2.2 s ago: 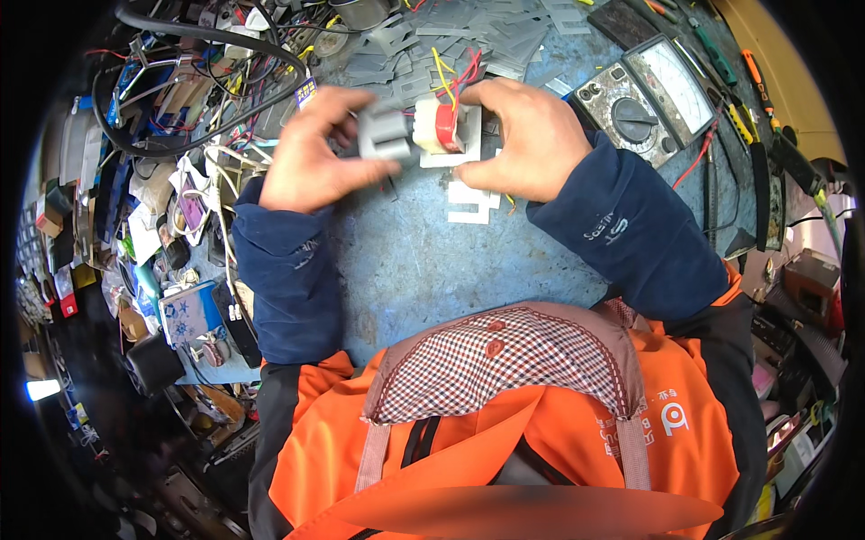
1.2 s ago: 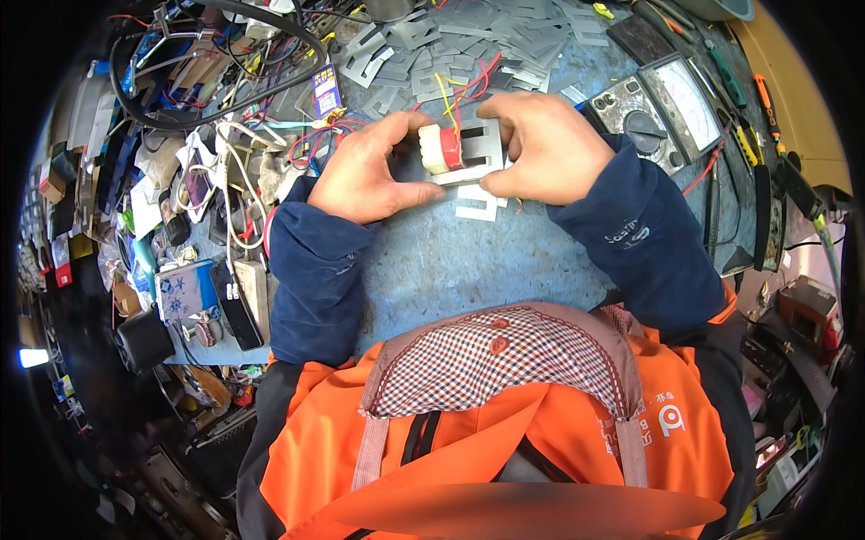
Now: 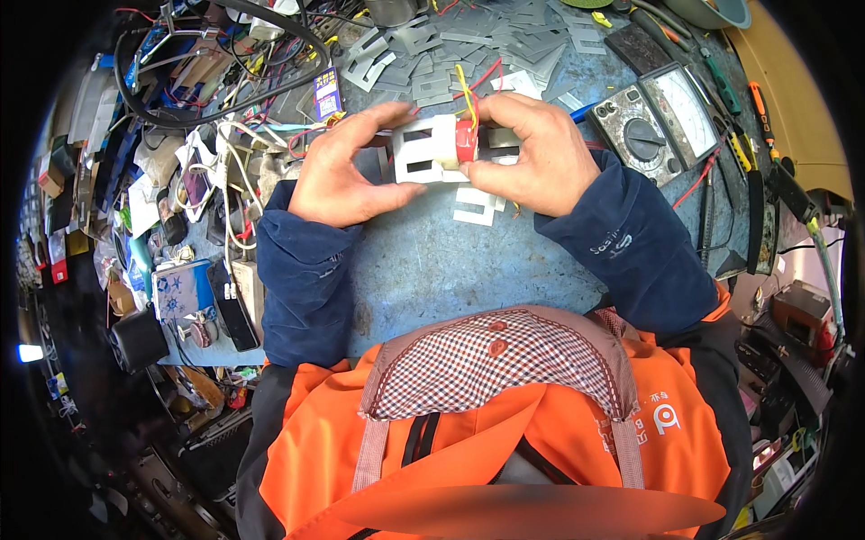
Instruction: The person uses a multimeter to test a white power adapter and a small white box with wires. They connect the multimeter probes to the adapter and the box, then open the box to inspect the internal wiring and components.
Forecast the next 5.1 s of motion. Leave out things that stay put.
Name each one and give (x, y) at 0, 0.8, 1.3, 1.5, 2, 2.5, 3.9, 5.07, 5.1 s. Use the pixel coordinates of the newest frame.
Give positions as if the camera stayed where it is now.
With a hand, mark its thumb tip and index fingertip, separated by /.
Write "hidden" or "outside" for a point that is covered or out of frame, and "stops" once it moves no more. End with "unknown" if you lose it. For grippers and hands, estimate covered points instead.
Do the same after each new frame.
small transformer coil with red and yellow tape and wires: (456, 142) (447, 156) (446, 161) (448, 158) (463, 138) (472, 129) (426, 119) (431, 124) (432, 124)
grey E-shaped steel lamination: hidden (428, 171) (429, 172) (426, 170) (437, 148) (415, 140) hidden hidden hidden
left hand: (413, 186)/(407, 105) (432, 206)/(431, 144) (433, 202)/(434, 136) (427, 200)/(429, 135) (436, 163)/(444, 110) (379, 123)/(383, 85) (441, 151)/(409, 95) (454, 153)/(423, 99) (454, 153)/(424, 99)
right hand: (476, 167)/(469, 123) (465, 186)/(456, 145) (454, 190)/(450, 153) (453, 189)/(442, 147) (459, 180)/(449, 117) (460, 163)/(459, 107) (460, 135)/(441, 117) (462, 140)/(443, 125) (462, 139)/(444, 125)

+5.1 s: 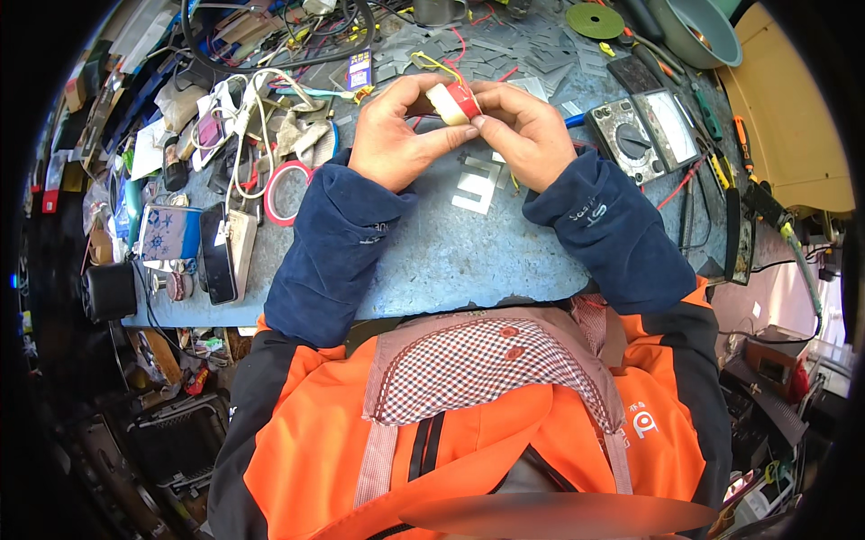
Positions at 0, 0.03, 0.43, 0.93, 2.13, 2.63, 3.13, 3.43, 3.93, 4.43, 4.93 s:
small transformer coil with red and yellow tape and wires: (454, 104) (455, 104) (455, 104) (453, 101) (460, 102) (464, 106) (457, 110) (454, 105) (447, 105) (472, 123) (456, 111)
left hand: (470, 131)/(452, 82) (470, 131)/(452, 82) (463, 121)/(455, 84) (468, 128)/(451, 77) (445, 105)/(452, 87) (445, 99)/(464, 100) (451, 113)/(459, 96) (456, 110)/(448, 90) (471, 122)/(430, 92) (492, 144)/(457, 106) (480, 127)/(438, 99)
right hand: (477, 122)/(463, 108) (478, 122)/(464, 108) (481, 122)/(463, 106) (478, 122)/(465, 102) (486, 116)/(465, 94) (482, 110)/(465, 94) (487, 125)/(464, 93) (499, 104)/(490, 71) (518, 104)/(507, 78) (523, 109)/(510, 79) (524, 105)/(517, 77)

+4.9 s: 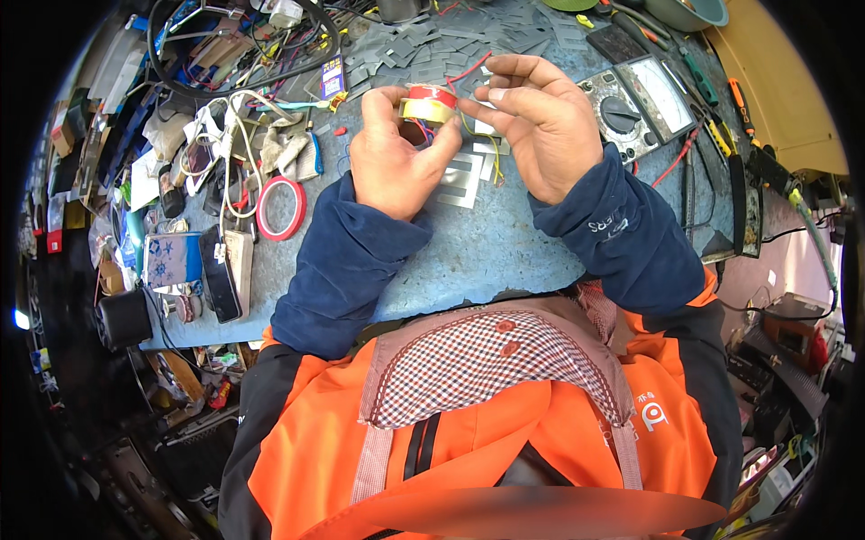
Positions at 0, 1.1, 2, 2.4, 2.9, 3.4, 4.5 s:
small transformer coil with red and yellow tape and wires: (428, 107) (445, 117) (423, 108) (436, 101) (378, 92) (419, 121) (518, 129)
black smartphone with white label: (220, 275) (220, 275) (220, 275) (220, 275) (220, 275) (220, 275) (201, 270)
left hand: (456, 120)/(409, 96) (467, 134)/(424, 98) (439, 125)/(406, 82) (454, 121)/(416, 81) (411, 107)/(403, 64) (463, 120)/(440, 73) (223, 281)/(205, 283)
right hand: (494, 91)/(485, 63) (475, 107)/(489, 71) (460, 105)/(457, 90) (463, 113)/(459, 90) (460, 141)/(452, 127) (709, 522)/(754, 517) unknown

